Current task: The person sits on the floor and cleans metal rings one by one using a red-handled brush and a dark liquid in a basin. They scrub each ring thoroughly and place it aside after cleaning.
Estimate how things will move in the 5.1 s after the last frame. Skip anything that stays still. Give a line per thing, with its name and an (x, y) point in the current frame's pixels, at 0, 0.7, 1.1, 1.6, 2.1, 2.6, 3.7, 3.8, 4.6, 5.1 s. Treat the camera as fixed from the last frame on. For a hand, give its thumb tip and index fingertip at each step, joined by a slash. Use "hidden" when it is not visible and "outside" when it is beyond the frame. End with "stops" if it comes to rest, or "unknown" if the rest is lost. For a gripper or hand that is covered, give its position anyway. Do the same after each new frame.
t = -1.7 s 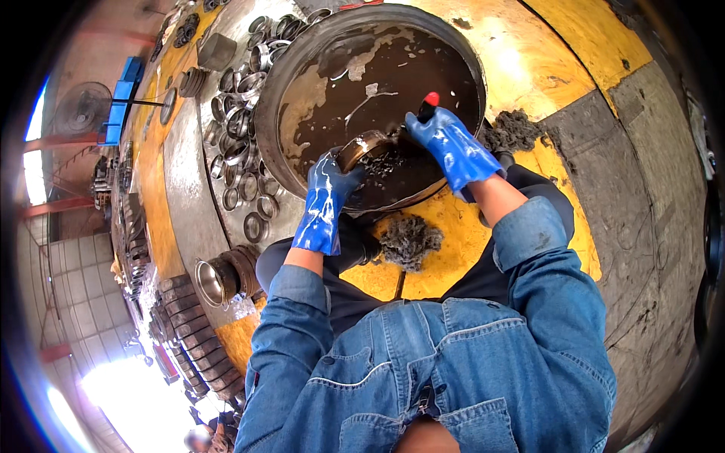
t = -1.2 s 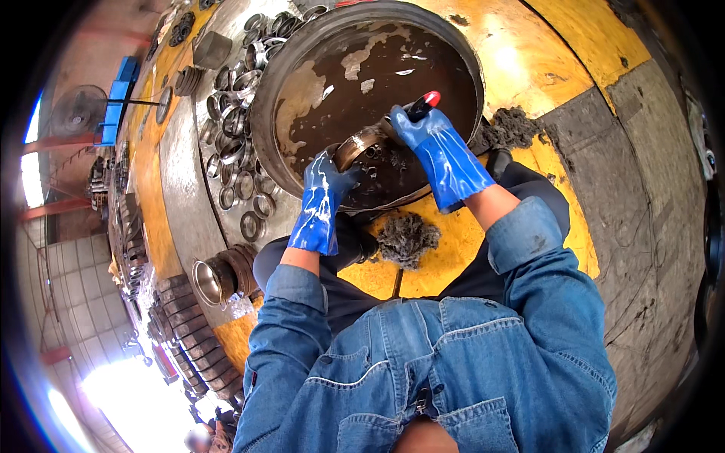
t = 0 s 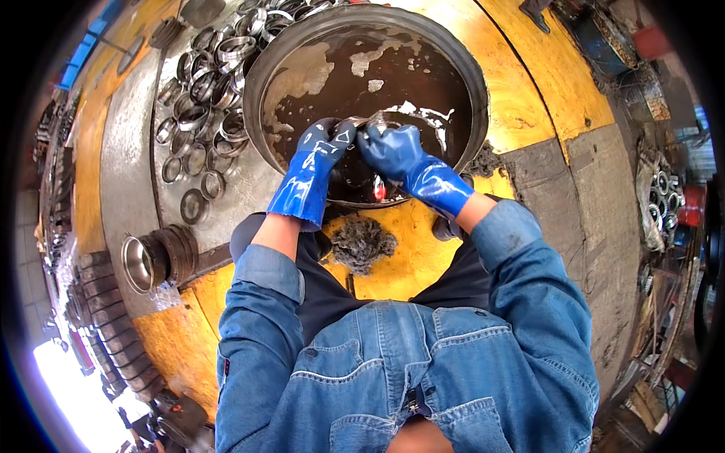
red-tipped black brush: (376, 156) (379, 139) (370, 171) (384, 159) (390, 151) (372, 174) (389, 140) (389, 145) (387, 134) (420, 134)
wide steel ring: (355, 149) (359, 152) (359, 148) (359, 149) (361, 147) (362, 151) (364, 144) (361, 145) (364, 141) (370, 141)
left hand: (350, 125)/(338, 123) (355, 125)/(342, 122) (354, 126)/(343, 123) (360, 127)/(347, 120) (356, 127)/(342, 121) (364, 131)/(346, 120) (363, 129)/(346, 118) (361, 131)/(345, 119) (365, 130)/(347, 120) (365, 156)/(356, 130)
right hand: (370, 147)/(365, 141) (381, 120)/(376, 126) (360, 170)/(367, 167) (374, 154)/(372, 143) (359, 143)/(357, 149) (363, 172)/(367, 165) (382, 120)/(381, 128) (371, 131)/(369, 137) (374, 143)/(378, 144) (407, 137)/(414, 139)

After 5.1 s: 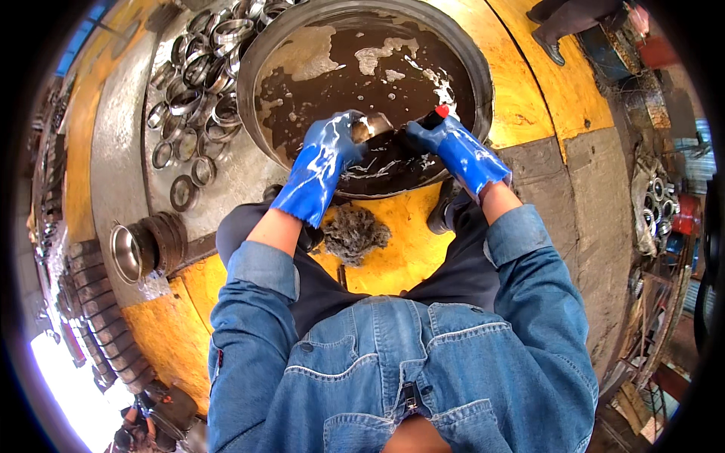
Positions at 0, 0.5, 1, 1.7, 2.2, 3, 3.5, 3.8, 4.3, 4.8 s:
red-tipped black brush: (421, 125) (382, 125) (382, 117) (413, 111) (424, 111) (362, 125) (362, 120) (411, 100) stops
wide steel ring: (370, 129) (340, 137) (336, 137) (357, 133) (353, 130) (326, 138) (324, 138) (355, 129) stops
left hand: (364, 145)/(356, 117) (347, 155)/(345, 121) (340, 158)/(335, 120) (354, 143)/(344, 116) (345, 152)/(332, 122) (343, 155)/(332, 125) (341, 158)/(334, 127) (351, 145)/(338, 109) stops
right hand: (408, 127)/(415, 130) (373, 119)/(376, 120) (371, 112)/(376, 112) (404, 116)/(410, 119) (406, 105)/(411, 117) (357, 125)/(363, 118) (357, 118)/(361, 114) (398, 97)/(400, 109) (393, 95)/(397, 102) (394, 94)/(397, 98)

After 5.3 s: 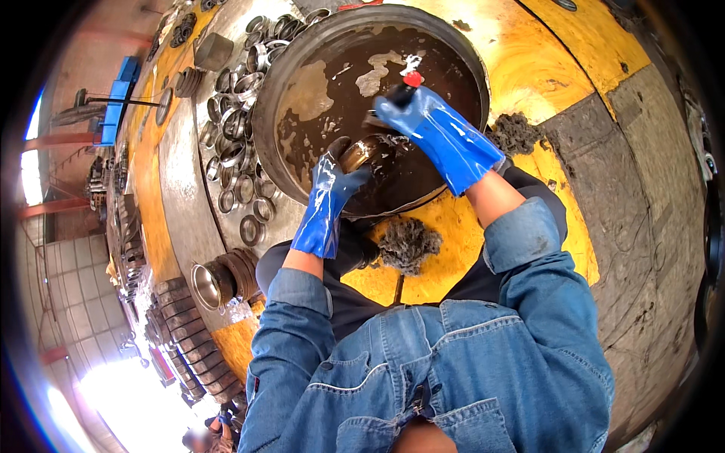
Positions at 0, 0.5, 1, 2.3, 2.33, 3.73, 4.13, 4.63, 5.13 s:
red-tipped black brush: (395, 100) (401, 101) (410, 112) (383, 117) (399, 109) (405, 114) (339, 151) (334, 155) (339, 138)
wide steel ring: (358, 155) (360, 155) (374, 148) (351, 161) (363, 156) (360, 155) (340, 173) stops
left hand: (366, 168)/(348, 141) (372, 165)/(355, 138) (370, 162)/(351, 129) (361, 179)/(345, 156) (362, 178)/(346, 154) (363, 167)/(350, 144) (359, 177)/(345, 156) stops
right hand: (379, 105)/(390, 115) (382, 106)/(383, 112) (393, 117)/(403, 122) (362, 124)/(371, 124) (369, 118)/(380, 118) (398, 122)/(409, 122) (332, 147)/(343, 142) (331, 151)/(338, 143) (324, 140)/(347, 142)

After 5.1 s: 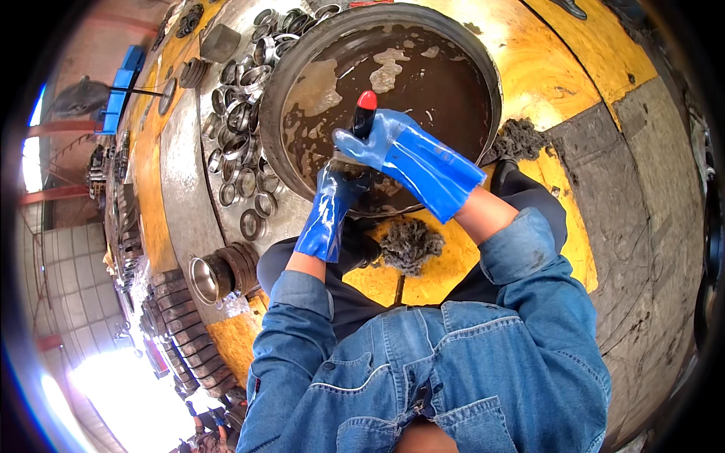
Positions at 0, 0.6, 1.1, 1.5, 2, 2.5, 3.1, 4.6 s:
red-tipped black brush: (359, 131) (415, 116) (380, 113) (422, 100) (425, 108) (422, 96) (416, 98) (431, 100)
wide steel ring: (351, 171) (387, 149) (360, 164) (372, 155) (388, 147) (368, 155) (364, 155) (375, 150)
left hand: (371, 175)/(357, 156) (388, 155)/(376, 132) (370, 177)/(351, 154) (372, 177)/(352, 153) (379, 164)/(367, 134) (365, 175)/(349, 151) stops
right hand: (344, 132)/(366, 136) (412, 120)/(420, 121) (364, 116)/(381, 128) (394, 100)/(404, 118) (404, 110)/(415, 120) (405, 96)/(413, 114) (396, 103)/(400, 117) (404, 104)/(412, 118)

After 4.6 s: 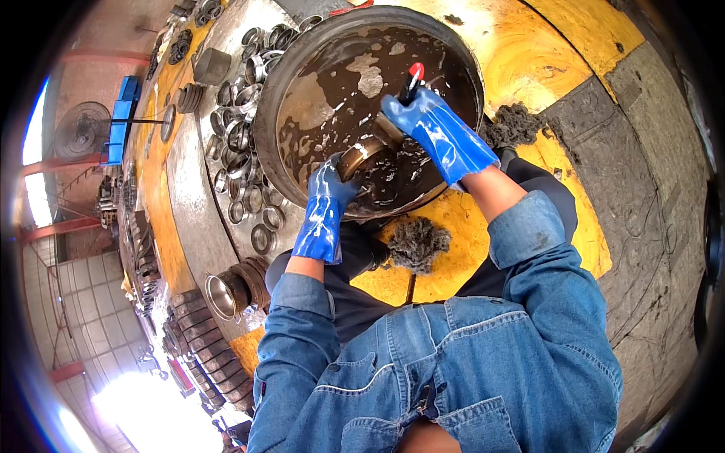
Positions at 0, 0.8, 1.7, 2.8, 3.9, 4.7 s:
red-tipped black brush: (403, 100) (405, 112) (361, 126) (382, 111) (406, 129) (397, 179)
wide steel ring: (361, 157) (375, 150) (342, 177) (346, 166) (360, 172) (364, 166)
left hand: (358, 179)/(339, 159) (371, 157)/(361, 135) (351, 182)/(331, 165) (353, 181)/(335, 162) (354, 180)/(341, 169) (345, 153)/(346, 155)
right hand: (377, 109)/(389, 121) (399, 119)/(407, 120) (345, 127)/(362, 139) (363, 120)/(374, 137) (391, 130)/(406, 137) (382, 181)/(377, 171)

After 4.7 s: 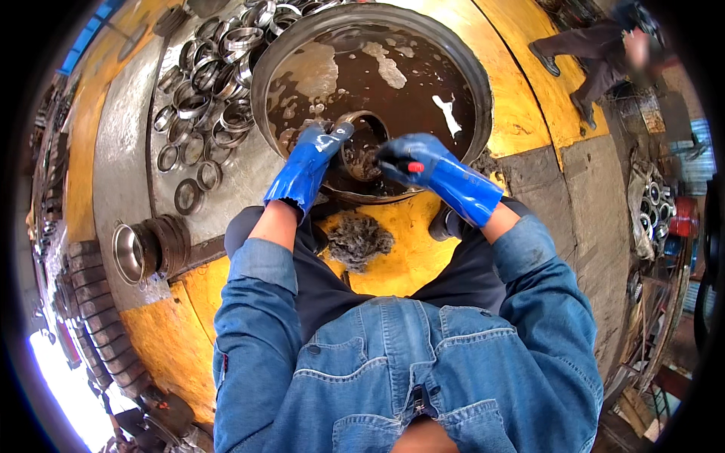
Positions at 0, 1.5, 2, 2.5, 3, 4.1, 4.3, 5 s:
red-tipped black brush: (399, 168) (390, 150) (397, 144) (430, 117) (407, 123) (413, 97) (417, 107) (429, 104)
wide steel ring: (359, 145) (359, 147) (367, 146) (387, 141) (399, 157) stops
left hand: (350, 125)/(341, 128) (360, 126)/(346, 131) (366, 129)/(347, 128) (355, 141)/(332, 126) (350, 142)/(361, 138) (381, 65)/(387, 91) (384, 70)/(382, 91) (362, 47)/(369, 65)
right hand: (384, 164)/(381, 153) (385, 140)/(378, 124) (377, 141)/(375, 154) (418, 113)/(425, 124) (399, 128)/(407, 131) (401, 89)/(396, 97) (411, 103)/(413, 113) (421, 91)/(410, 99)

